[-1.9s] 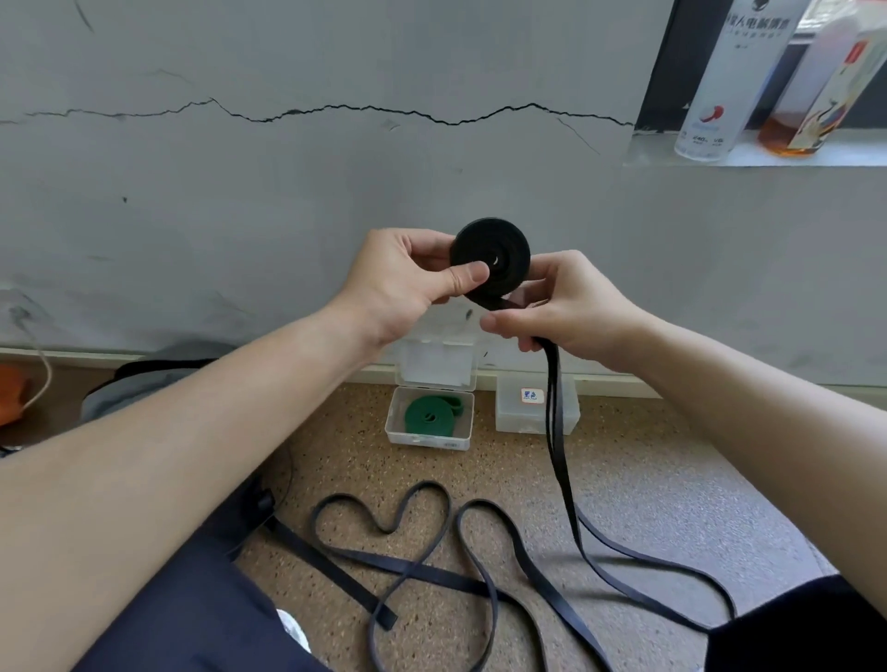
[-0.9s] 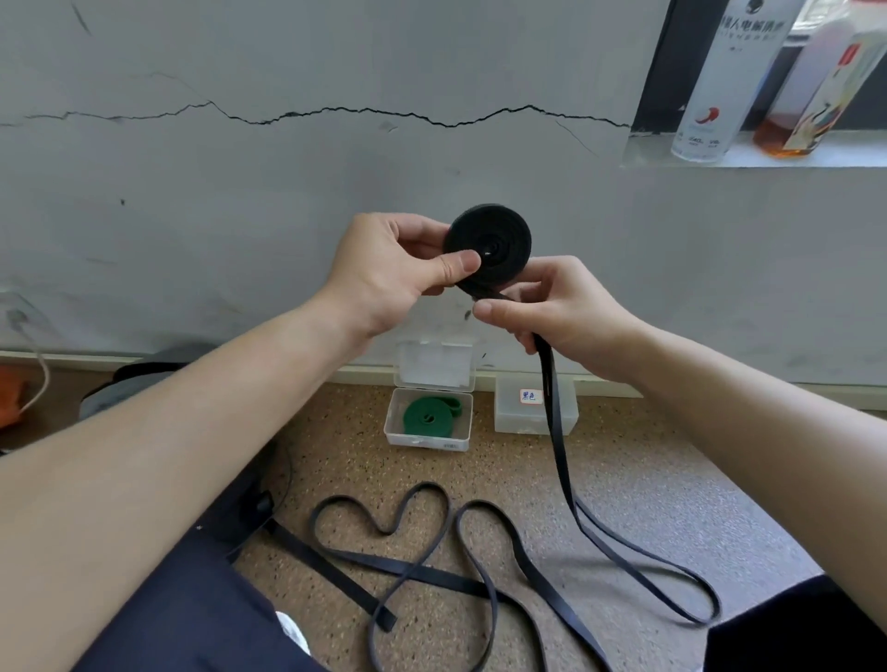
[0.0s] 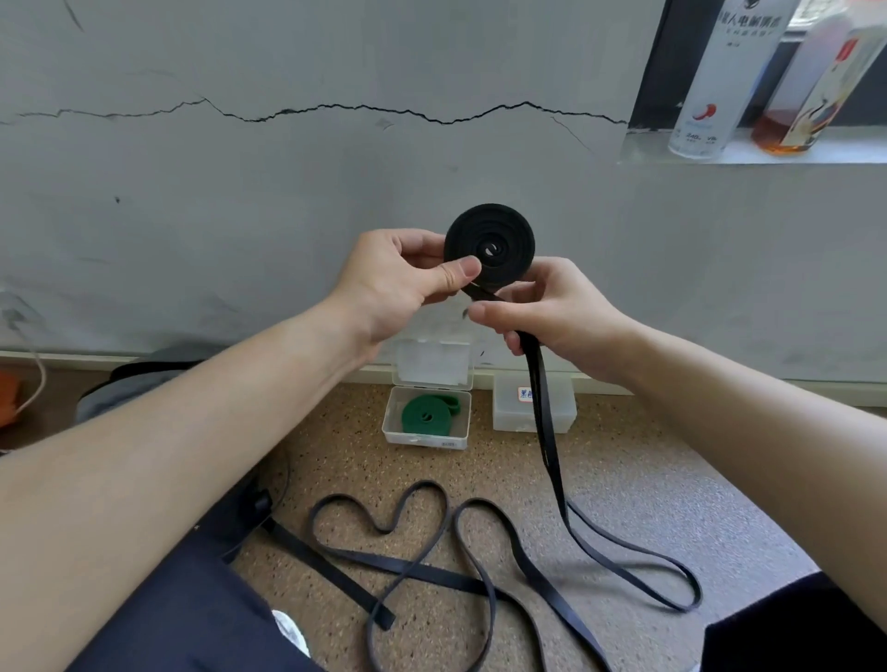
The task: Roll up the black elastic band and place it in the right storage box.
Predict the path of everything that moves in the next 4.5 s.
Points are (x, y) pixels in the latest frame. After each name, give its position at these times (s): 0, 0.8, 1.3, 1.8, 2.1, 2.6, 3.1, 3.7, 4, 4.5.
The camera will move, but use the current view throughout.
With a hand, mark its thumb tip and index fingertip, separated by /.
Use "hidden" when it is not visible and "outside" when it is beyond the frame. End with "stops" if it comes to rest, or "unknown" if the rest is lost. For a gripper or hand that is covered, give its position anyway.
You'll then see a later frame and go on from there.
black elastic band: (489, 247) (484, 268) (477, 242) (490, 234) (490, 235) (493, 279) (494, 249) (506, 252) (499, 261) (506, 256)
left hand: (477, 267)/(471, 256) (470, 279)/(461, 266) (468, 261)/(458, 247) (470, 268)/(467, 257) (467, 262)/(465, 251) (465, 292)/(468, 277) (472, 262)/(470, 254) (490, 275)/(483, 265) (480, 282)/(481, 263) (485, 280)/(478, 273)
right hand: (472, 310)/(476, 301) (473, 311)/(479, 306) (475, 307)/(481, 301) (469, 285)/(479, 292) (475, 297)/(475, 294) (475, 329)/(486, 326) (480, 311)/(482, 301) (475, 299)/(480, 304) (485, 323)/(494, 314) (473, 305)/(475, 305)

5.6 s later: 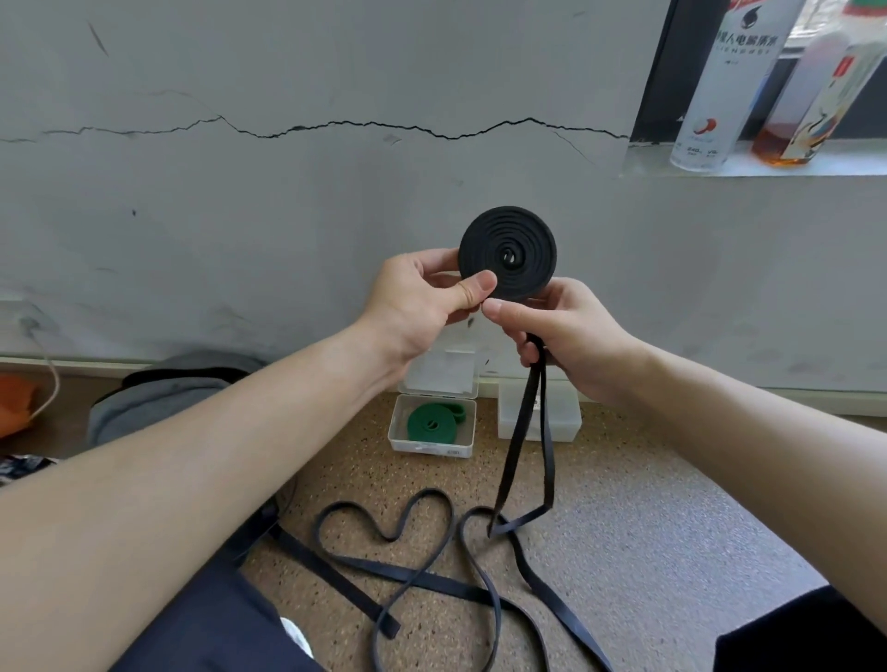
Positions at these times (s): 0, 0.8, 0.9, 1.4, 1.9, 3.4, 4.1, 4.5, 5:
black elastic band: (509, 254) (509, 248) (507, 247) (505, 268) (511, 256) (502, 239) (504, 256) (486, 228) (494, 233)
left hand: (490, 278)/(487, 262) (491, 275)/(492, 262) (486, 271)/(488, 256) (481, 283)/(483, 269) (483, 285)/(485, 272) (484, 268)/(473, 245) (481, 281)/(485, 259) (472, 265)/(469, 243) (476, 269)/(473, 247)

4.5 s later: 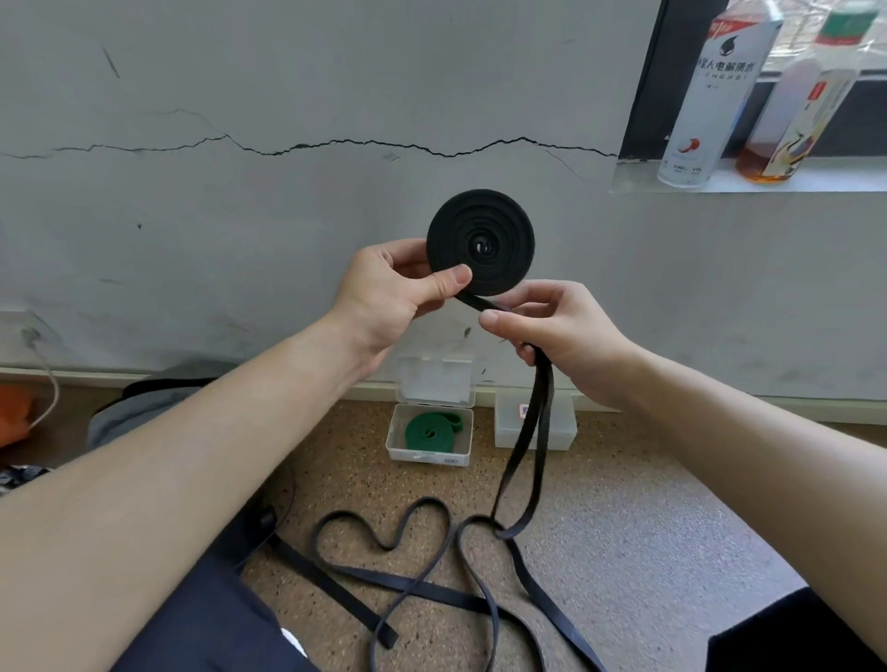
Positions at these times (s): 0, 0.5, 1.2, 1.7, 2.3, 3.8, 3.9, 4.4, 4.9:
black elastic band: (481, 242) (489, 248) (487, 257) (494, 254) (502, 279) (467, 219) (466, 221) (478, 223) (490, 241)
left hand: (468, 278)/(465, 257) (472, 281)/(468, 260) (461, 278)/(465, 253) (472, 287)/(469, 253) (476, 304)/(482, 268) (452, 243)/(440, 220) (451, 244)/(441, 224) (457, 246)/(452, 228) (463, 266)/(459, 241)
right hand: (481, 317)/(491, 316) (479, 303)/(480, 311) (473, 315)/(483, 322) (495, 325)/(499, 331) (485, 337)/(488, 332) (488, 372)/(472, 359) (474, 356)/(463, 347) (466, 314)/(459, 317) (492, 304)/(496, 319)

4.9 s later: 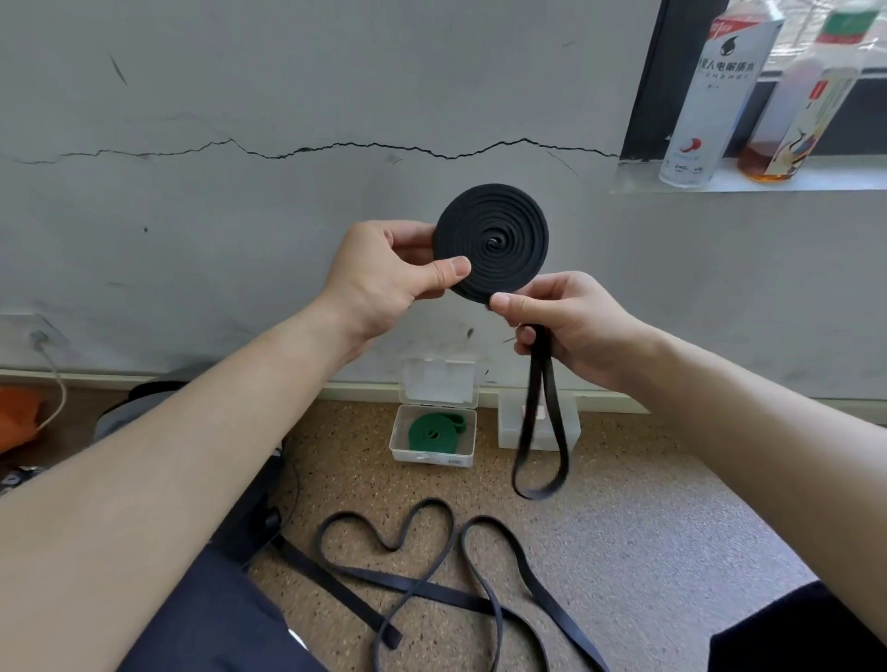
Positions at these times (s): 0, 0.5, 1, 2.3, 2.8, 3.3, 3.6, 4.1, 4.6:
black elastic band: (492, 241) (492, 226) (485, 229) (498, 215) (488, 242) (490, 231) (496, 228) (499, 253) (496, 217)
left hand: (465, 266)/(461, 241) (489, 269)/(484, 254) (467, 269)/(464, 242) (479, 256)/(476, 245) (459, 267)/(460, 247) (462, 264)/(464, 247) (470, 266)/(474, 246) (462, 274)/(465, 256) (466, 255)/(471, 241)
right hand: (494, 304)/(498, 318) (482, 284)/(487, 295) (501, 304)/(504, 311) (472, 285)/(475, 285) (481, 310)/(482, 303) (485, 310)/(487, 306) (482, 299)/(489, 300) (484, 318)/(496, 315) (469, 290)/(479, 296)

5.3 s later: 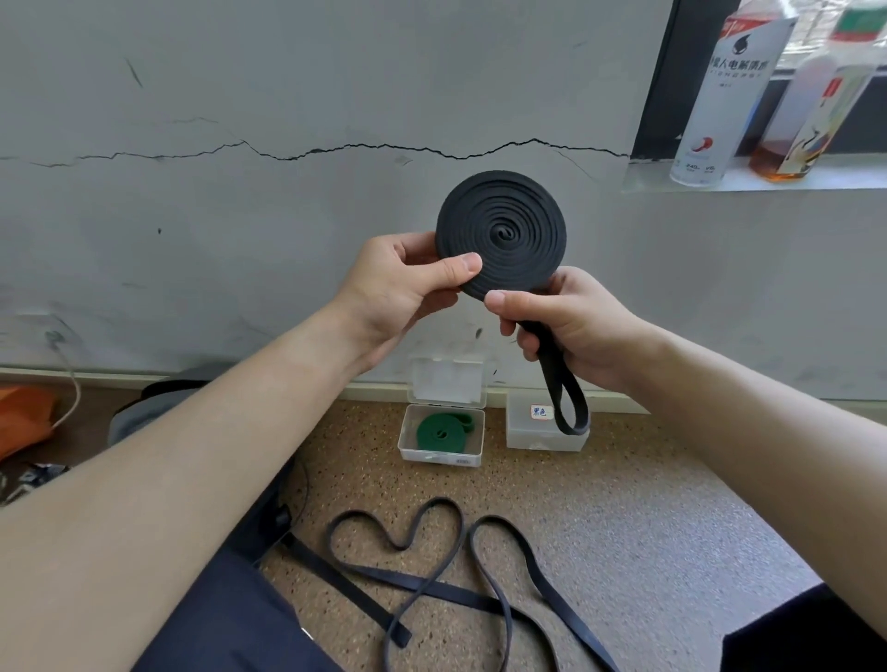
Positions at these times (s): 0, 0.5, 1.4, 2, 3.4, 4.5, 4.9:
black elastic band: (502, 234) (507, 225) (425, 219) (428, 225) (490, 241) (487, 240) (484, 219)
left hand: (473, 264)/(480, 249) (488, 264)/(486, 244) (423, 250)/(410, 232) (426, 255)/(417, 242) (465, 270)/(471, 251) (468, 270)/(472, 254) (470, 260)/(468, 247)
right hand: (488, 303)/(491, 304) (496, 309)/(500, 313) (524, 317)/(543, 316) (541, 327)/(525, 306) (502, 297)/(521, 308) (500, 300)/(500, 304) (505, 288)/(499, 296)

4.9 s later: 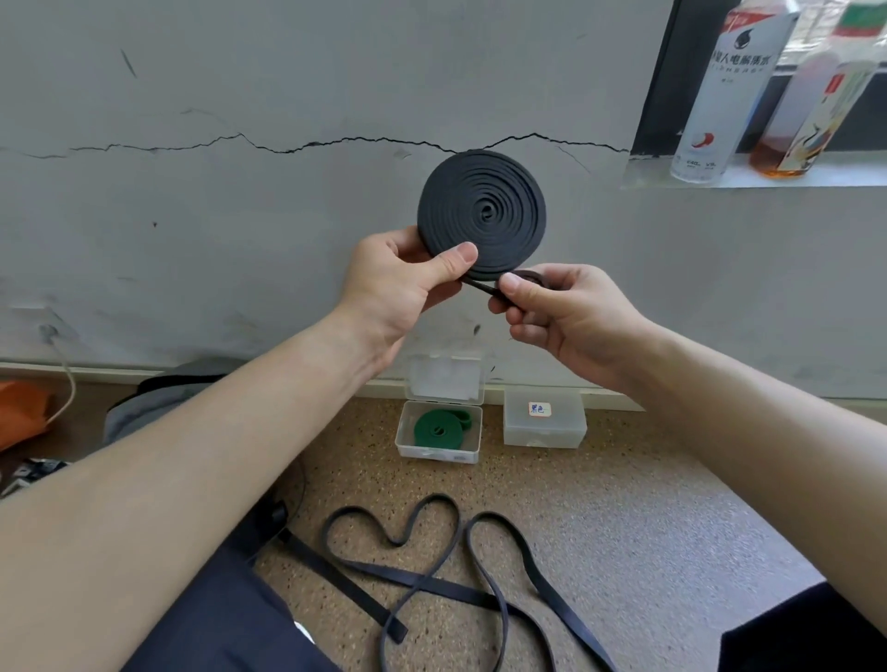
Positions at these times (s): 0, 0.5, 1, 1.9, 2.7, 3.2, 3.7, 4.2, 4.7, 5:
black elastic band: (482, 213) (486, 247) (490, 277) (562, 420) (562, 481) (570, 489) (571, 487) (561, 484) (561, 470) (565, 416)
translucent plastic storage box with labeled lid: (545, 420) (545, 420) (545, 420) (545, 420) (555, 405) (554, 405) (559, 408) (556, 410) (547, 421) (545, 431)
left hand: (468, 254)/(466, 241) (460, 287)/(463, 265) (464, 315)/(473, 292) (501, 448)/(473, 435) (536, 433)/(551, 418) (520, 442)/(540, 435) (552, 419)/(563, 413) (537, 380)/(541, 372) (530, 441)/(534, 389) (533, 449)/(532, 396)
right hand: (503, 283)/(497, 291) (534, 301)/(518, 296) (524, 328)/(513, 313) (593, 444)/(596, 432) (590, 496)/(594, 488) (596, 511)/(596, 504) (595, 511)/(598, 501) (588, 499)/(589, 490) (588, 480)/(588, 471) (593, 432)/(595, 423)

